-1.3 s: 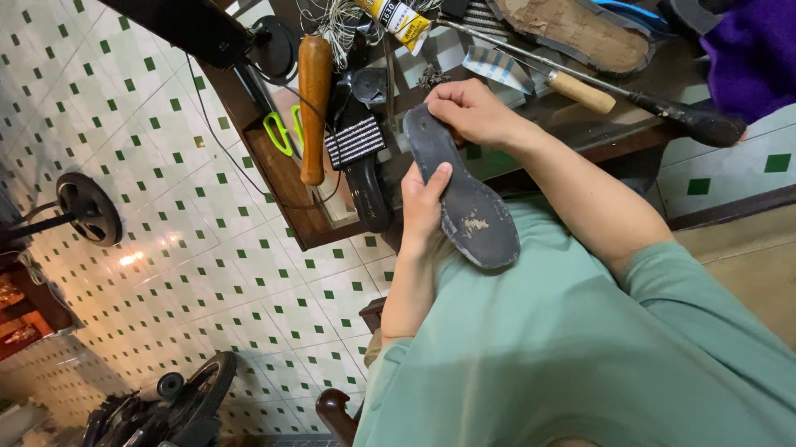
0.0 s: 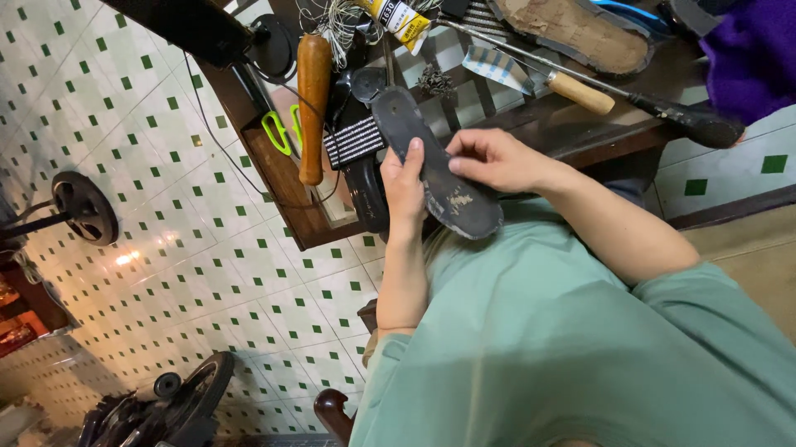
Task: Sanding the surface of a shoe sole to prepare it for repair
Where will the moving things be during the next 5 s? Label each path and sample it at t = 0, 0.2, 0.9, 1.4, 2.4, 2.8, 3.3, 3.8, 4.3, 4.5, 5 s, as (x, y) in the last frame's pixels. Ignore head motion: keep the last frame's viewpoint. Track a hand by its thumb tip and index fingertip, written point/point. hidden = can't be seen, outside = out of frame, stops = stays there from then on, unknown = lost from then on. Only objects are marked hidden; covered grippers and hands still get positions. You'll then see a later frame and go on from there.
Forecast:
black shoe sole: (437, 166) (453, 174) (442, 168) (439, 162) (440, 166) (483, 143) (438, 190) (434, 159) (455, 138) (455, 176) (427, 173)
awl with light wooden handle: (570, 88) (570, 88) (570, 88) (571, 85) (504, 124) (587, 94) (492, 116) (532, 78) (559, 82) (519, 74) (480, 128)
blue and white striped sheet: (499, 70) (499, 70) (499, 70) (499, 70) (499, 70) (499, 70) (463, 34) (440, 27) stops
left hand: (410, 138)/(414, 141) (428, 140)/(432, 144) (426, 162)/(422, 153) (449, 151)/(434, 143) (428, 138)/(431, 143) (481, 117)/(484, 93) (416, 164)/(427, 145) (414, 142)/(436, 142) (457, 119)/(460, 82) (458, 139)/(476, 122) (387, 131)/(404, 150)
right hand: (448, 169)/(442, 167) (445, 140)/(451, 151) (522, 99)/(516, 89) (552, 79)/(566, 68) (481, 131)/(505, 111) (603, 84)/(591, 78) (490, 115)/(483, 78) (549, 69)/(534, 63) (576, 59)/(565, 68) (548, 37)/(502, 58) (511, 94)/(477, 103)

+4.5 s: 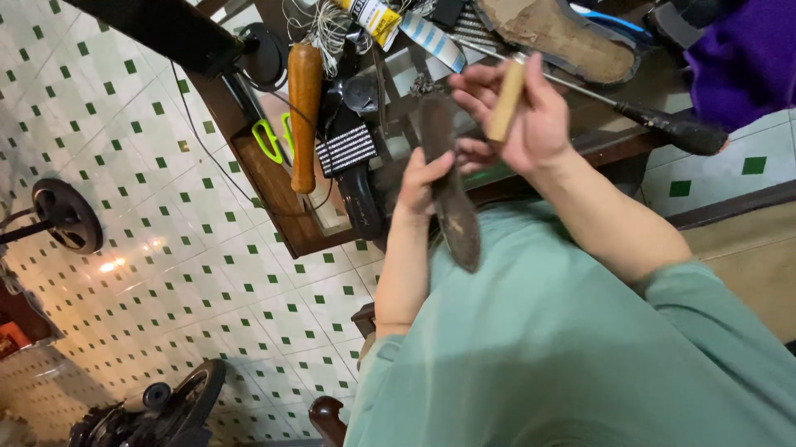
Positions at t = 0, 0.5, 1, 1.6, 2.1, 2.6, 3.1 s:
black shoe sole: (448, 186) (420, 184) (412, 202) (438, 192) (413, 180) (408, 190) (417, 187)
awl with light wooden handle: (509, 89) (472, 142) (597, 123) (476, 120) (493, 135) hidden hidden
left hand: (450, 150)/(467, 133) (380, 143)/(397, 163) (389, 169)/(419, 158) (418, 162)/(447, 145) (377, 142)/(391, 158) (365, 163)/(402, 144) (380, 157)/(416, 146)
right hand: (537, 53)/(492, 72) (501, 109)/(468, 116) (614, 104)/(593, 100) (484, 108)/(468, 99) (504, 117)/(484, 107) (469, 57)/(467, 64) (534, 41)/(536, 26)

